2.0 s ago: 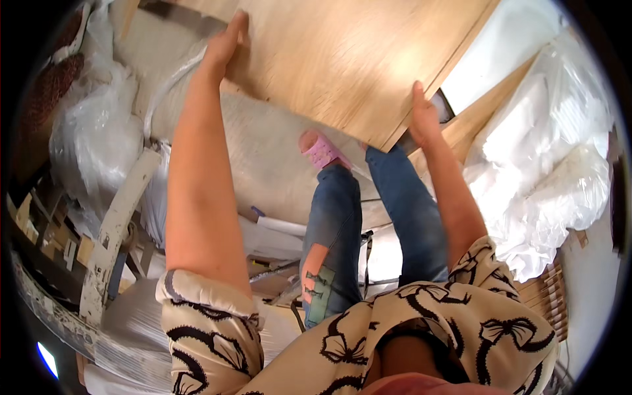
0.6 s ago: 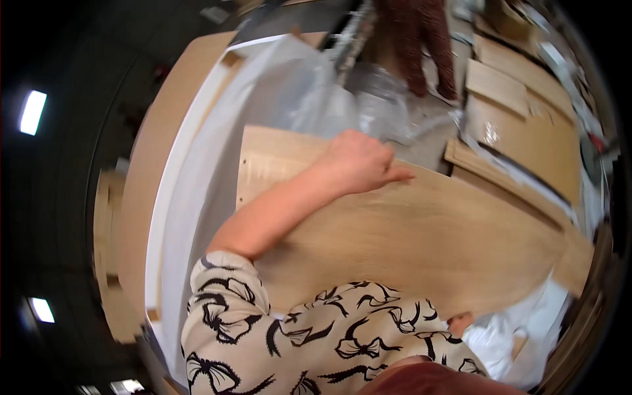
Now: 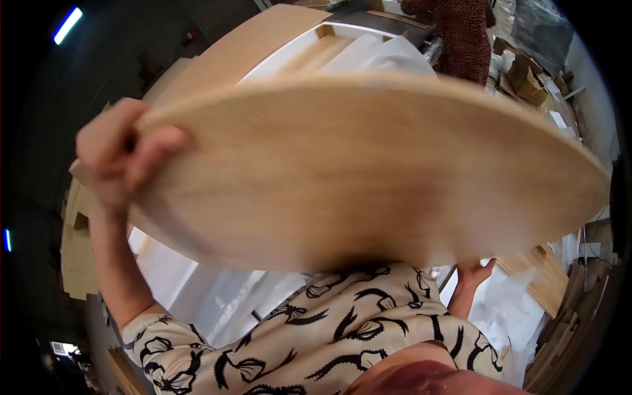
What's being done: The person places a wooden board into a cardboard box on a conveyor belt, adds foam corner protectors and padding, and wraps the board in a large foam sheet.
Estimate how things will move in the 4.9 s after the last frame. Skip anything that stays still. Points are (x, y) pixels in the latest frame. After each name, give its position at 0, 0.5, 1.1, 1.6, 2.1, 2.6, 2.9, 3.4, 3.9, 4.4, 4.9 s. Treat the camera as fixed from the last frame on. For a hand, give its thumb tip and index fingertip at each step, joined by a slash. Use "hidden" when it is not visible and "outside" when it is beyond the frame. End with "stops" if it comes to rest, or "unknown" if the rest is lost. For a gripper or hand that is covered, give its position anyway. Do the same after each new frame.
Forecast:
large wooden board: (336, 173) (275, 193) (247, 190) (256, 183) (264, 187) (251, 202) (241, 256) (247, 257) (248, 254) (229, 269) (230, 264)
left hand: (181, 132)/(147, 129) (115, 151)/(118, 173) (132, 236)/(133, 251) (135, 251)/(138, 266) (138, 241)/(142, 257) (146, 245)/(147, 247) (164, 241)/(166, 250) (172, 243)/(173, 250) (175, 241)/(175, 244) (190, 363)/(189, 368) (192, 358)/(192, 366)
right hand: (495, 253)/(486, 238) (478, 199)/(467, 185) (372, 126)/(361, 125) (355, 120)/(345, 120) (366, 128)/(356, 128) (369, 131)/(360, 135) (381, 134)/(375, 143) (386, 129)/(390, 147) (379, 128)/(379, 133) (369, 123)/(368, 130) (385, 119)/(377, 120)

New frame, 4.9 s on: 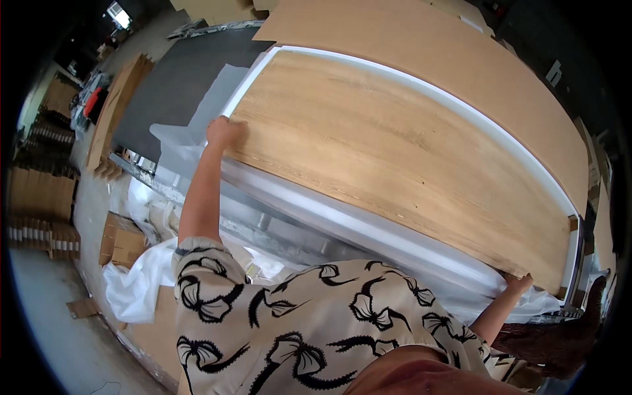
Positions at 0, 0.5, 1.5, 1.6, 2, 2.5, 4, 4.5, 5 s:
large wooden board: (400, 153) (430, 183) (464, 194) (464, 194) (464, 194) (464, 194) (464, 194) hidden hidden
large translucent foam sheet: (346, 227) (346, 227) (346, 227) (346, 227) (346, 227) (445, 325) (484, 172) (464, 154) (346, 336)
left hand: (245, 122)/(228, 123) (295, 152)/(288, 129) (255, 242)/(256, 252) (252, 262)/(254, 268) (278, 271)/(278, 270) (303, 255)/(306, 258) (317, 55)/(306, 43) (441, 78)/(437, 69) (313, 328)/(313, 327)
right hand: (532, 268)/(526, 260) (493, 254)/(493, 254) (458, 319)/(444, 320) (461, 309)/(446, 309) (466, 292)/(465, 285) (522, 353)/(526, 343) (531, 197)/(536, 190) (513, 197)/(514, 183) (475, 222)/(469, 212)

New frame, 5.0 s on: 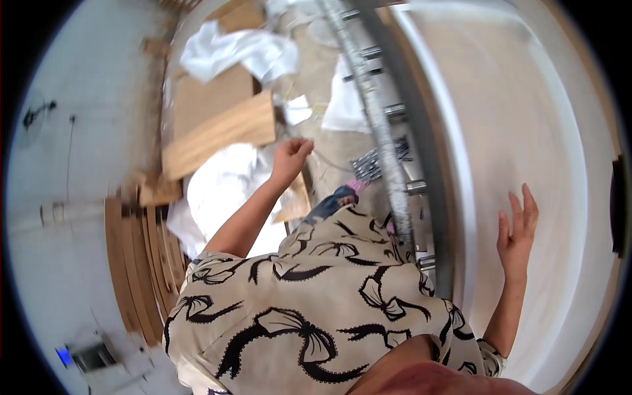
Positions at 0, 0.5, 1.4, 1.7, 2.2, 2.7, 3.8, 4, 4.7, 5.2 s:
clear plastic bag of foam pieces: (229, 193) (229, 193) (236, 207) (242, 204) (245, 204) (212, 194) stops
small white foam block: hidden hidden hidden hidden hidden hidden (226, 156) (237, 111) (467, 104) (548, 101)
long white foam pad: hidden hidden hidden hidden hidden (247, 163) (245, 127) (240, 102) (483, 86) (479, 89)
left hand: (308, 148)/(309, 151) (275, 196)/(275, 199) (238, 214)/(236, 215) (237, 211)/(235, 212) (237, 214)/(238, 214) (231, 217)/(232, 220) (224, 161)/(231, 154) (234, 120)/(245, 109) (456, 115)/(467, 107) (471, 81)/(482, 80)
right hand: (506, 211)/(511, 194) (408, 95)/(419, 82) (250, 182)/(252, 181) (249, 192)/(251, 192) (268, 183)/(269, 182) (249, 165)/(256, 159) (261, 126)/(267, 118) (262, 139)/(271, 128) (483, 127)/(502, 113) (553, 103)/(543, 105)

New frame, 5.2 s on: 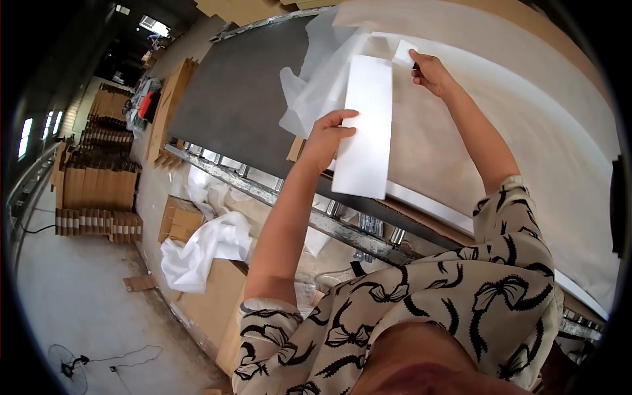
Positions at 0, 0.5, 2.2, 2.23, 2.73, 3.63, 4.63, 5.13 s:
small white foam block: (405, 54) (386, 53) hidden hidden hidden hidden hidden hidden
left hand: (352, 130)/(357, 117) (355, 128)/(361, 114) (256, 303)/(259, 304) (255, 302)/(259, 303) (228, 276)/(232, 277) (177, 211)/(180, 212) (163, 166)/(165, 167) (163, 159)/(167, 159)
right hand: (408, 51)/(407, 63) (386, 50)/(393, 59) (220, 206)/(214, 198) (220, 205)/(214, 197) (188, 171)/(184, 167) (178, 172)/(180, 171) (161, 156)/(163, 155) (162, 159)/(163, 158)

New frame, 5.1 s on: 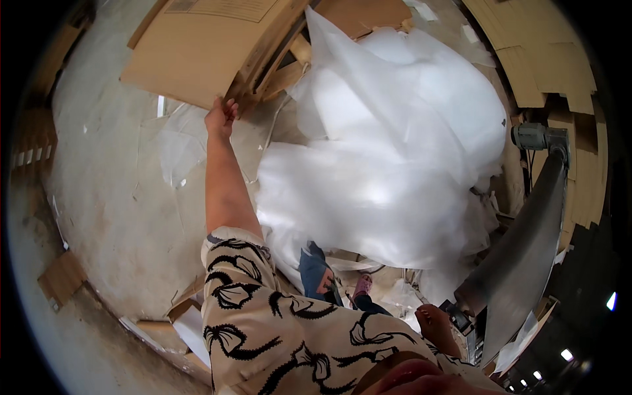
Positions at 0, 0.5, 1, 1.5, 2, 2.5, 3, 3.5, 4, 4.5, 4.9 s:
foam-lined cardboard box: (212, 39) outside (345, 33) (586, 307) (560, 305) (519, 267) (544, 336) (549, 326) (521, 347) (509, 344) (508, 296)
left hand: (216, 96)/(223, 99) (238, 98)/(241, 102) (430, 242)/(433, 249) (283, 93)/(268, 58) (439, 289)/(439, 283) (468, 367)/(465, 364) (537, 337)/(550, 335) (536, 323)/(542, 313) (513, 344)/(520, 339) (482, 366)/(488, 362) (492, 358)/(503, 352)
right hand: (417, 315)/(419, 311) (396, 296)/(398, 293) (352, 258)/(351, 233) (471, 257)/(463, 236) (556, 344)/(556, 333) (534, 376)/(536, 371) outside/(505, 394) (524, 376)/(529, 369) (498, 372)/(503, 365) (478, 372)/(476, 366) (484, 367)/(484, 363)

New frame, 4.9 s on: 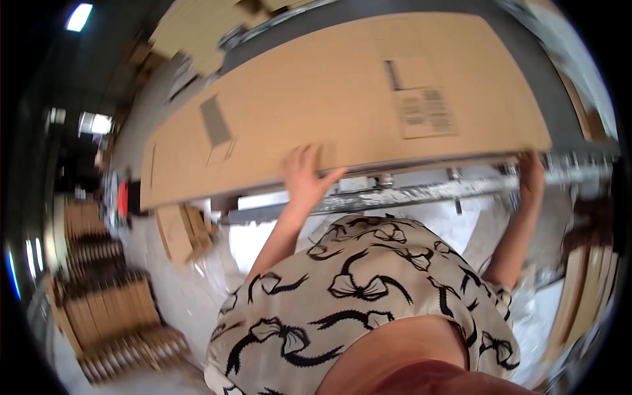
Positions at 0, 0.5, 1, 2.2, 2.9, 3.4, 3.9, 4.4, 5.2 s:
foam-lined cardboard box: (326, 109) (323, 110) (343, 121) (488, 84) stops
long wooden board: (430, 373) (430, 373) (430, 373) (430, 373) (430, 373) (430, 373) (435, 319) (434, 326) (453, 364)
left hand: (341, 170)/(319, 146) (282, 156)/(272, 142) outside (349, 117)/(352, 126) (455, 286)/(456, 279) (463, 287)/(468, 285) (464, 301)/(470, 297) (458, 318)/(463, 306) (509, 301)/(515, 279)
right hand: (532, 148)/(523, 145) (561, 142)/(554, 134) (400, 151)/(410, 148) (432, 214)/(437, 213) (366, 307)/(364, 305) (409, 309)/(407, 305) (410, 314)/(406, 307) (399, 312)/(393, 300) (382, 367)/(390, 361)

